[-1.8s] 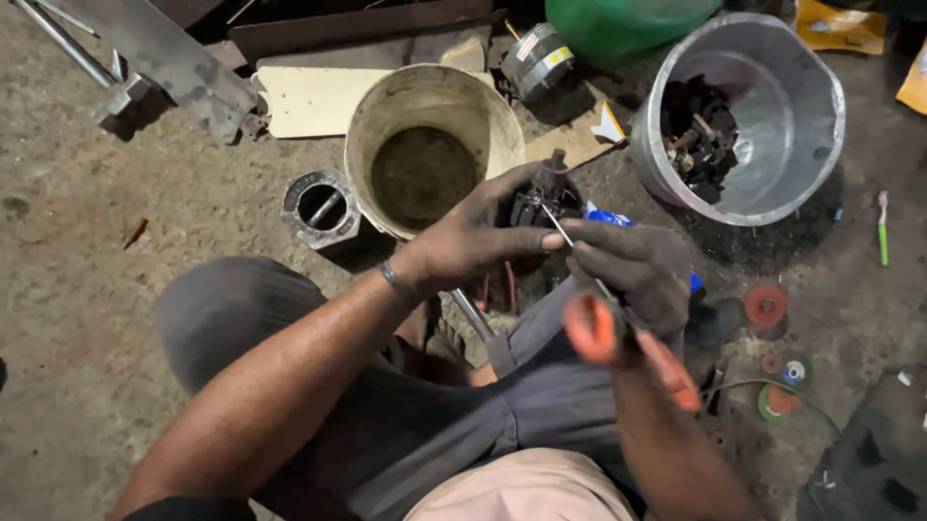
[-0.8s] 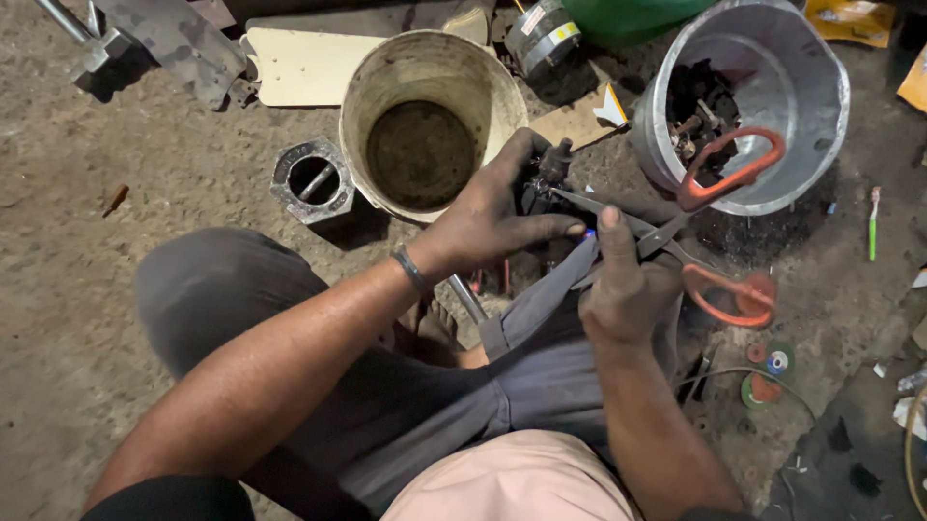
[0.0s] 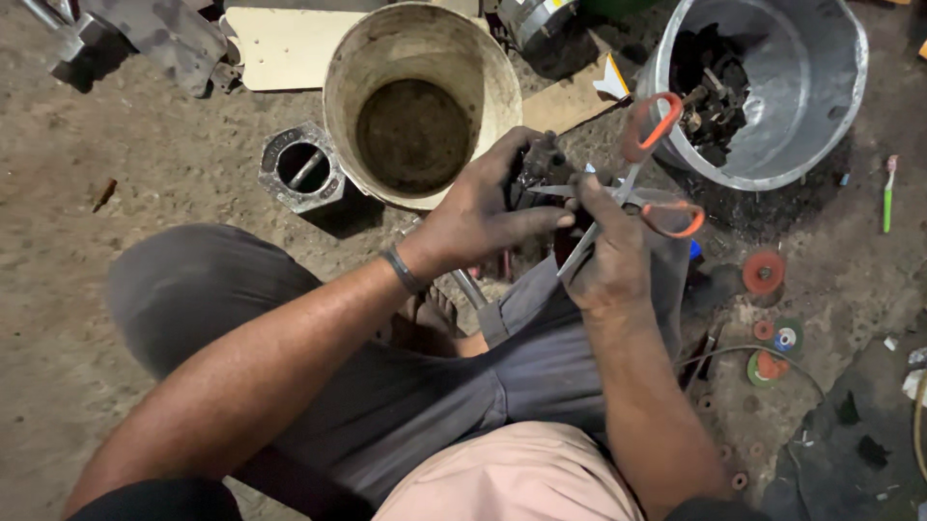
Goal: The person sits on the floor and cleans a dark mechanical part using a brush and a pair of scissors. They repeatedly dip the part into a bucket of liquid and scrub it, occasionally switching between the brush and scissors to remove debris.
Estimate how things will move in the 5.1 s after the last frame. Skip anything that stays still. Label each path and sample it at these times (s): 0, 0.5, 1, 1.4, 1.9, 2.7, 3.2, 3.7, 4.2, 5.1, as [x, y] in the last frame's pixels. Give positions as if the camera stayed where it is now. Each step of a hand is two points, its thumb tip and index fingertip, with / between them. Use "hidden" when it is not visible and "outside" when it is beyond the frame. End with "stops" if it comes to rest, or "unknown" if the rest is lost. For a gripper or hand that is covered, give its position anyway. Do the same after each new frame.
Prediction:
dark motor armature: [535, 177] [524, 161] [526, 154] [514, 138] [526, 163] [535, 164] [522, 167] [546, 164] [543, 155] [517, 120]
orange-handled scissors: [624, 194] [645, 176] [599, 146] [604, 168] [642, 166] [654, 189] [556, 226] [597, 212] [656, 190] [681, 216]
left hand: [570, 223]/[556, 150] [559, 205]/[544, 117] [536, 138]/[540, 106] [488, 97]/[510, 83] [537, 134]/[534, 102] [569, 174]/[567, 158] [565, 128]/[551, 173] [584, 131]/[583, 161] [550, 160]/[560, 118] [551, 147]/[530, 66]
right hand: [591, 183]/[576, 179] [635, 158]/[617, 188] [546, 168]/[553, 163] [546, 178]/[553, 184] [585, 167]/[585, 161] [576, 201]/[572, 221] [522, 222]/[530, 217] [541, 237]/[545, 223] [605, 179]/[619, 171] [622, 204]/[618, 188]

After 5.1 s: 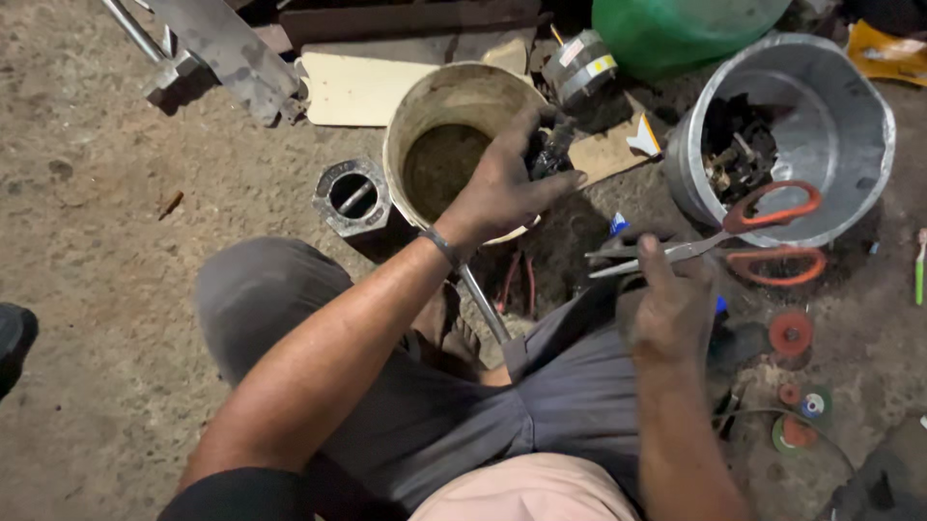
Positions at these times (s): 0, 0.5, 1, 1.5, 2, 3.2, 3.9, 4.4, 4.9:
dark motor armature: [550, 153] [584, 189] [589, 204] [590, 209] [589, 216] [589, 215] [591, 231] [575, 199] [563, 192]
orange-handled scissors: [702, 247] [717, 260] [707, 271] [709, 258] [686, 239] [678, 230] [629, 233] [687, 218] [651, 204]
left hand: [581, 179]/[565, 107] [600, 226]/[593, 159] [601, 236]/[606, 171] [610, 251]/[595, 174] [615, 257]/[598, 181] [606, 249]/[595, 180] [604, 283]/[613, 201] [573, 185]/[593, 177] [570, 173]/[581, 168]
right hand: [645, 234]/[642, 220] [646, 228]/[662, 218] [646, 233]/[657, 230] [647, 229]/[661, 224] [623, 233]/[629, 213] [635, 212]/[619, 212] [627, 223]/[602, 198] [618, 223]/[622, 210] [597, 223]/[603, 219]

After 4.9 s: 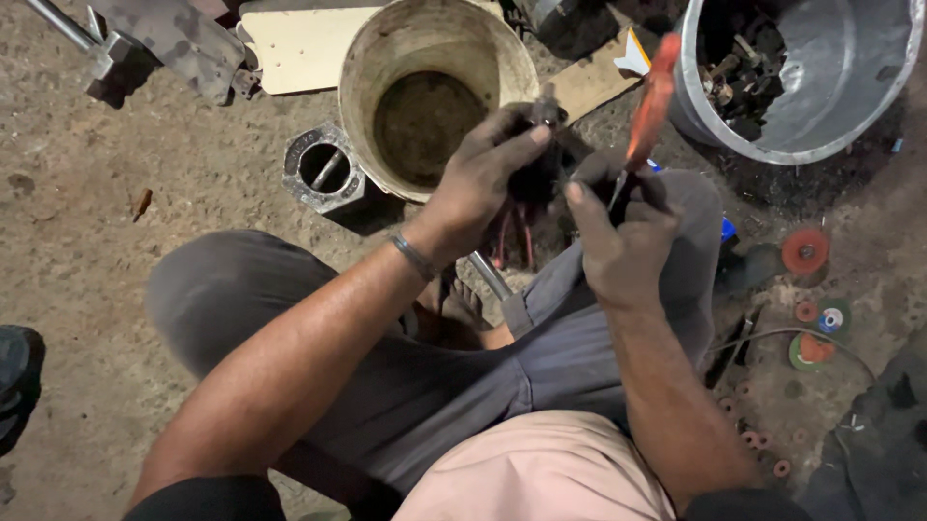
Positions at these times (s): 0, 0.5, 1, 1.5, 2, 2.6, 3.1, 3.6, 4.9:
dark motor armature: [536, 156] [518, 133] [544, 140] [550, 151] [540, 136] [543, 137] [496, 88] [462, 87] [473, 96]
orange-handled scissors: [634, 159] [660, 182] [679, 181] [799, 152] [743, 150] [695, 171] [638, 226] [740, 212] [636, 154]
left hand: [540, 134]/[555, 125] [552, 130]/[526, 115] [556, 148]/[531, 120] [564, 176]/[551, 131] [549, 144]/[544, 126] [519, 107]/[543, 111] [523, 89]/[480, 64] [454, 38]/[455, 20] [467, 49]/[480, 47]
right hand: [576, 187]/[583, 181] [596, 198]/[602, 200] [604, 191]/[597, 189] [722, 151]/[714, 156] [690, 162]/[689, 171] [618, 172]/[633, 167] [559, 230]/[575, 217] [657, 193]/[663, 182] [573, 190]/[579, 195]

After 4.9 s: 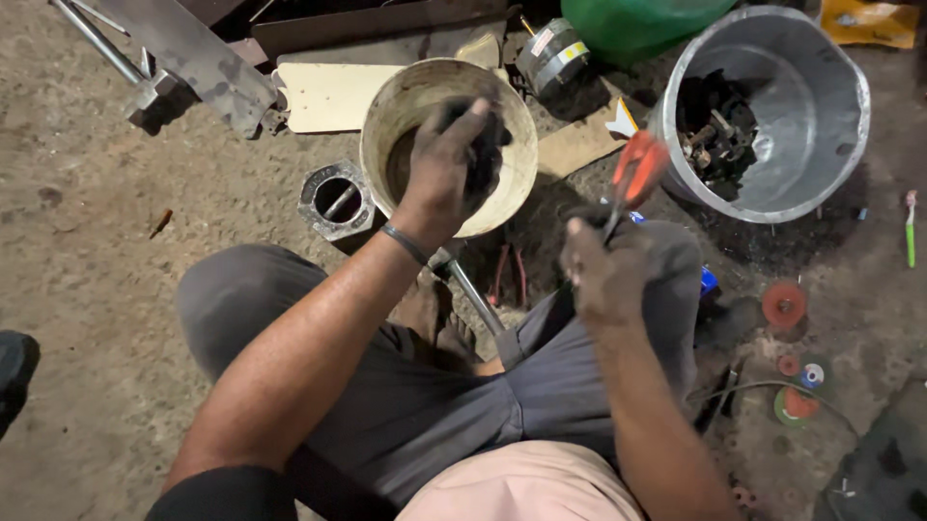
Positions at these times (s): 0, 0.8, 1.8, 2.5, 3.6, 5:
dark motor armature: [484, 145] [512, 132] [495, 147] [505, 139] [515, 140] [525, 206]
orange-handled scissors: [624, 200] [587, 184] [538, 165] [667, 155] [569, 160] [625, 195]
left hand: [482, 107]/[492, 106] [522, 143]/[511, 114] [505, 122]/[507, 101] [505, 125]/[516, 101] [503, 114]/[517, 112] [544, 224]/[558, 196]
right hand: [569, 228]/[574, 233] [546, 197]/[551, 194] [523, 188]/[536, 185] [612, 168]/[620, 173] [538, 185]/[543, 174] [596, 201]/[609, 217]

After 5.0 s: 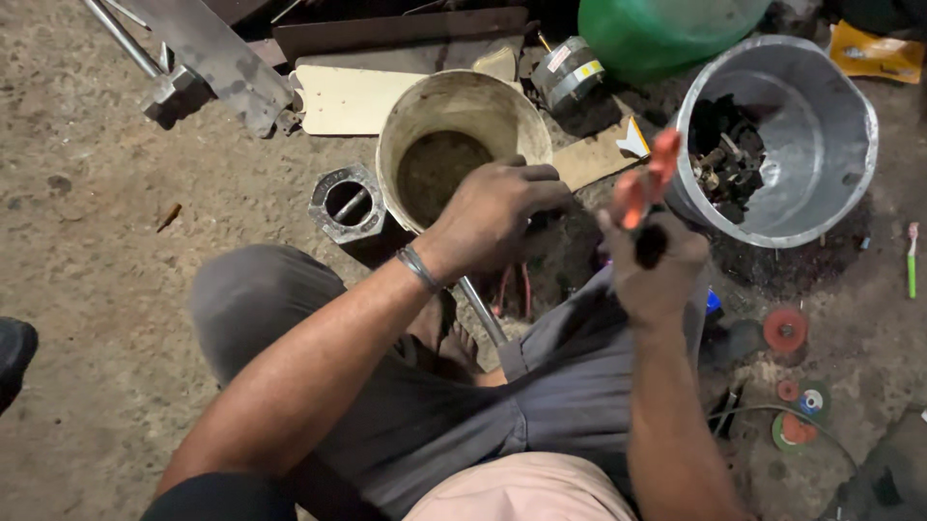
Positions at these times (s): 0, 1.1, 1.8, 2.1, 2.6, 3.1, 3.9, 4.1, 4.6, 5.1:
dark motor armature: [539, 217] [527, 187] [525, 201] [484, 225] [466, 172] [527, 138] [539, 197] [547, 208] [543, 208] [514, 186]
orange-handled scissors: [639, 210] [520, 293] [520, 293] [520, 293] [520, 293] [520, 293] hidden hidden hidden hidden
left hand: [557, 235]/[572, 208] [532, 207]/[538, 192] [540, 217]/[568, 178] [486, 254]/[500, 233] [483, 177]/[493, 153] [544, 163]/[564, 132] [534, 226]/[553, 189] [543, 237]/[556, 203] [534, 236]/[545, 189] [533, 198]/[512, 199]
right hand: [609, 214]/[622, 231] [580, 237]/[579, 210] [488, 264]/[486, 247] [601, 202]/[597, 195] [529, 259]/[525, 241] [541, 246]/[541, 226] [559, 208]/[549, 207] [558, 203]/[557, 197] [561, 190]/[543, 188] [550, 198]/[545, 204]

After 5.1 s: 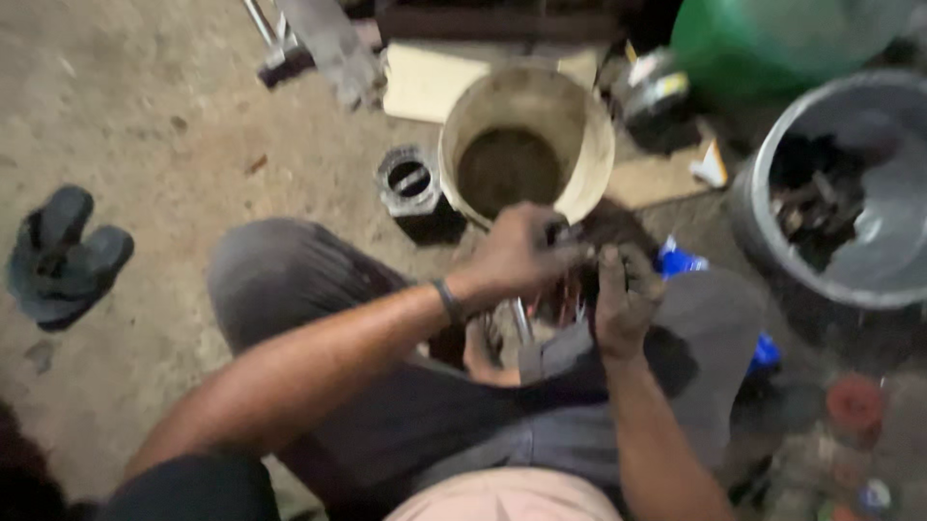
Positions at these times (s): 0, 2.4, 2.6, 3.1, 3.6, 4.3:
dark motor armature: [571, 240] hidden [558, 131] [580, 141] [597, 149] [627, 204]
right hand: [606, 255]/[599, 261] [572, 272]/[581, 274] [574, 272]/[582, 273] [577, 271]/[584, 274] [622, 260]/[627, 250] [715, 280]/[728, 270]

